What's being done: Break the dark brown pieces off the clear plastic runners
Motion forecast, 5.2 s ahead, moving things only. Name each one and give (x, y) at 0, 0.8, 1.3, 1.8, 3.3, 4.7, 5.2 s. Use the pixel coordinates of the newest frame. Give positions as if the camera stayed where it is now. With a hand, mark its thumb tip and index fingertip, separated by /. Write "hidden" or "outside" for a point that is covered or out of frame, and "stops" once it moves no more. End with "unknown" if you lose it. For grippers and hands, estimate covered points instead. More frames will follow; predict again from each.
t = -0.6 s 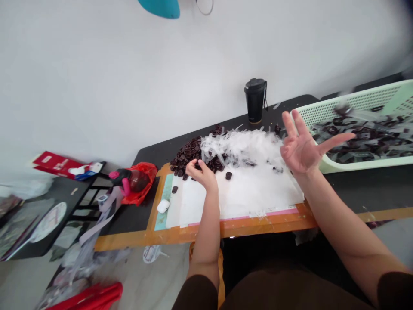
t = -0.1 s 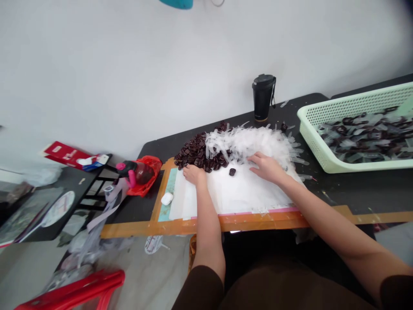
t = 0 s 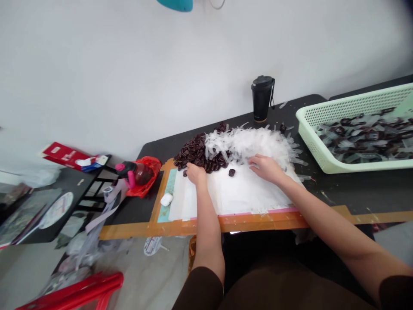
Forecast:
dark brown plastic buckle: hidden (226, 158) (229, 161) (243, 161) stops
left hand: (199, 167)/(194, 163) (229, 158)/(231, 156) (236, 159)/(236, 160) (243, 158)/(241, 166) (248, 162)/(242, 157) stops
right hand: (253, 167)/(250, 164) (253, 154)/(254, 155) (253, 153)/(250, 159) (250, 158)/(247, 160) (249, 161)/(249, 161) stops

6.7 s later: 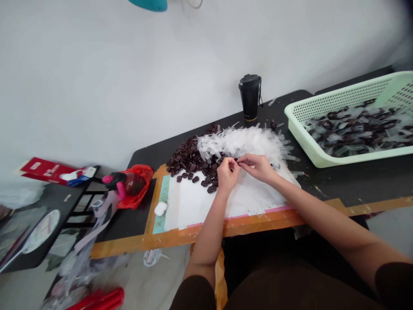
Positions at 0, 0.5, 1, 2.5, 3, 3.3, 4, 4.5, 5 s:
dark brown plastic buckle: hidden hidden hidden hidden hidden hidden (226, 171) (224, 165) (229, 162)
left hand: (239, 165)/(237, 165) (240, 162)/(238, 159) (239, 161)/(237, 158) (241, 162)/(238, 159) (237, 160)/(238, 164) (233, 159)/(234, 163) (232, 170)/(230, 170) (231, 164)/(229, 162) (231, 162)/(230, 159)
right hand: (240, 164)/(236, 163) (243, 161)/(244, 162) (245, 155)/(245, 156) (242, 159)/(245, 161) (240, 162)/(242, 160) (240, 167)/(241, 166) (248, 154)/(244, 148) (244, 162)/(241, 157) (248, 153)/(249, 151)

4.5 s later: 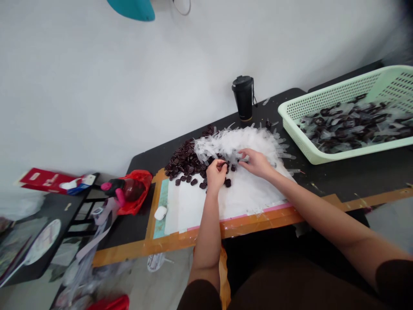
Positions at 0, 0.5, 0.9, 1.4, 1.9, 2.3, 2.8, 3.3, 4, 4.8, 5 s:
dark brown plastic buckle: (221, 166) (226, 163) (229, 162) (233, 161) stops
left hand: (228, 165)/(226, 163) (228, 163)/(227, 160) (231, 164)/(227, 161) (235, 164)/(229, 166) (235, 164)/(228, 161) (237, 165)/(232, 160) (235, 163)/(232, 161) (234, 163)/(235, 163) (235, 161)/(233, 158) (235, 162)/(232, 160) (235, 163)/(230, 160)
right hand: (241, 163)/(238, 157) (243, 153)/(244, 151) (241, 160)/(245, 155) (236, 162)/(237, 164) (238, 162)/(236, 164) (239, 163)/(237, 165) (236, 161)/(238, 166) (237, 160)/(238, 167) (238, 161)/(239, 162) (241, 156)/(241, 158) (237, 160)/(241, 166)

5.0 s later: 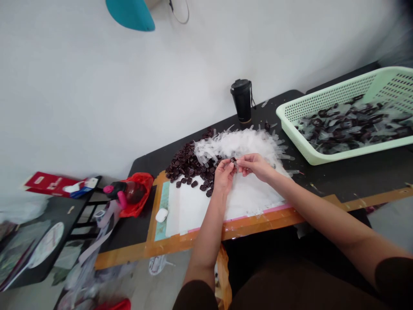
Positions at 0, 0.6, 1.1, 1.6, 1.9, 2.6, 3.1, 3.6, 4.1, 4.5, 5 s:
smartphone: hidden hidden hidden hidden hidden hidden hidden (245, 248) (244, 235) (252, 246) (251, 245)
left hand: (234, 164)/(230, 162) (238, 165)/(233, 164) (238, 166)/(233, 165) (237, 164)/(235, 163) (234, 163)/(235, 165) (228, 163)/(228, 167) (226, 161)/(225, 165) (230, 237)/(234, 237) (255, 241)/(233, 230) (265, 276)/(240, 255) (248, 271)/(239, 257)
right hand: (237, 162)/(241, 167) (236, 159)/(240, 165) (237, 160)/(239, 162) (237, 160)/(239, 162) (237, 161)/(239, 162) (235, 170)/(237, 169) (238, 164)/(241, 162) (248, 154)/(247, 154) (242, 160)/(243, 158) (241, 162)/(243, 160) (243, 161)/(245, 161)

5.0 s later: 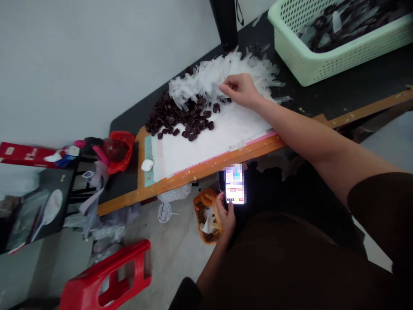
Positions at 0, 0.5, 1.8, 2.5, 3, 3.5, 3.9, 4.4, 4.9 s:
left hand: (230, 201)/(223, 193) (227, 199)/(221, 192) (230, 188)/(233, 181) (227, 196)/(233, 192) (226, 189)/(227, 178) (225, 197)/(232, 194) (226, 192)/(227, 181) (223, 196)/(230, 193) (225, 195)/(229, 184)

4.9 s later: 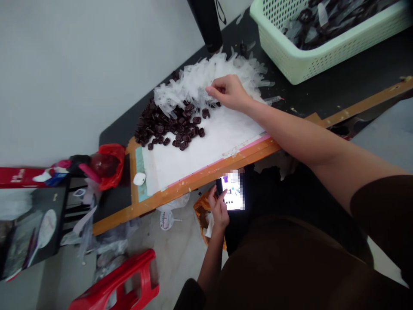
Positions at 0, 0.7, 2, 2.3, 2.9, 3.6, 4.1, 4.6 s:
left hand: (224, 203)/(227, 191) (224, 202)/(226, 190) (230, 198)/(237, 195) (228, 196)/(232, 185) (228, 196)/(231, 185) (225, 197)/(230, 191) (224, 194)/(227, 185) (225, 191)/(226, 181)

